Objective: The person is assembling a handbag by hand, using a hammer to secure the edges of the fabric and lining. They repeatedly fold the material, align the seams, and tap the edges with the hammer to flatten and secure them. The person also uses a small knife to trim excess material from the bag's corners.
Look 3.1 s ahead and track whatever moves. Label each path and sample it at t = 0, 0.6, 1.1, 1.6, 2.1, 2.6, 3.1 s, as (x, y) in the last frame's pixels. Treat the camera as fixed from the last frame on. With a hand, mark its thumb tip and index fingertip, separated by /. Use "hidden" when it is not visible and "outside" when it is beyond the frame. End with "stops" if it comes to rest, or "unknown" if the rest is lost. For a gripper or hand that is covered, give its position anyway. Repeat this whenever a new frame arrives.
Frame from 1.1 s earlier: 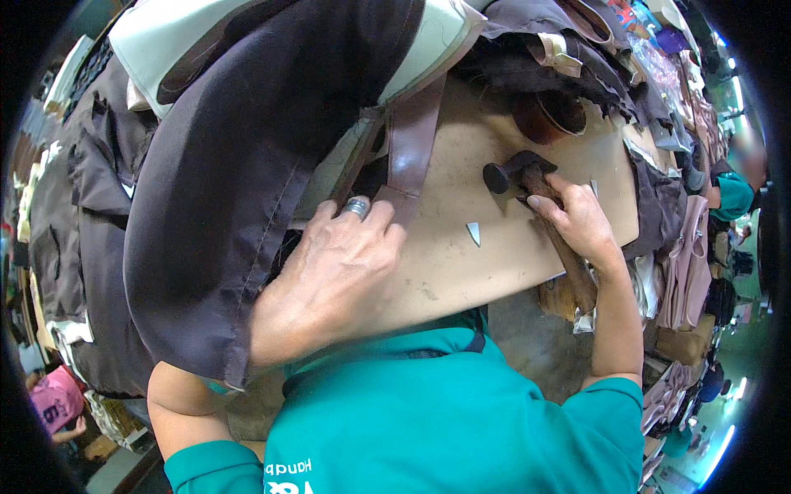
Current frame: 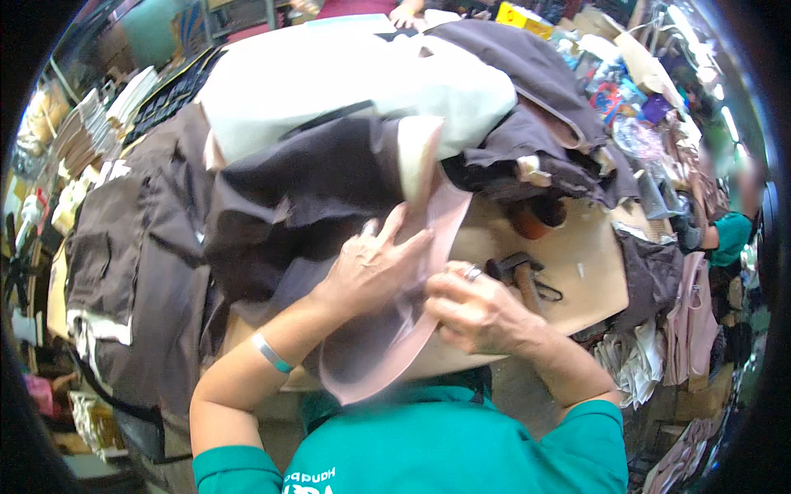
dark brown bag lining with pink leather trim: (328, 241) (358, 246) (342, 307) (370, 299) (350, 313) (335, 318) (357, 319)
left hand: (404, 262)/(419, 230) (209, 219)/(219, 203) (62, 305)/(73, 272) (253, 262)/(230, 217) (204, 275)/(187, 257) (164, 307)/(144, 268) (233, 271)/(222, 220)
right hand: (445, 327)/(438, 310) (496, 306)/(503, 295) (559, 273)/(552, 248) (502, 257)/(495, 219) (488, 321)/(469, 232) (389, 302)/(381, 287) (390, 315)/(378, 287)

